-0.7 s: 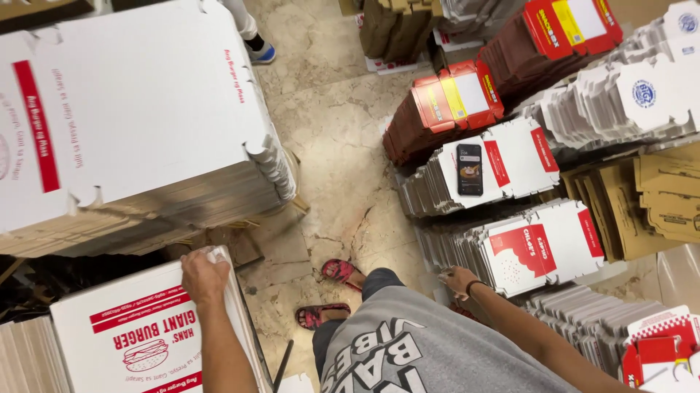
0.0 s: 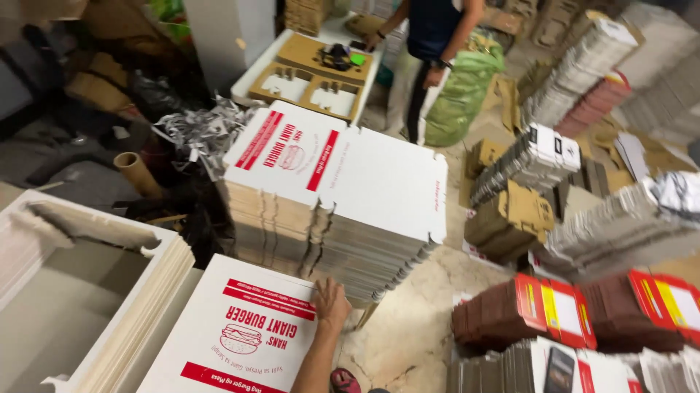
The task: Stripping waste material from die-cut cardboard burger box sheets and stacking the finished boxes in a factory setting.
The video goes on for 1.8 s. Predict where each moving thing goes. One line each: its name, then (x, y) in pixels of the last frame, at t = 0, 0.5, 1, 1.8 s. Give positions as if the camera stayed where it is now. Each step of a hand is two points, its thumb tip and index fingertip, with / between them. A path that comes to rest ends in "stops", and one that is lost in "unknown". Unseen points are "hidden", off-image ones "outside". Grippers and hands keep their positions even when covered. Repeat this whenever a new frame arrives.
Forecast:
white Giant Burger printed cardboard sheet: (235, 360) (235, 360) (235, 360) (241, 390)
left hand: (340, 299)/(339, 291) (346, 288)/(343, 273) (340, 293)/(325, 266) outside

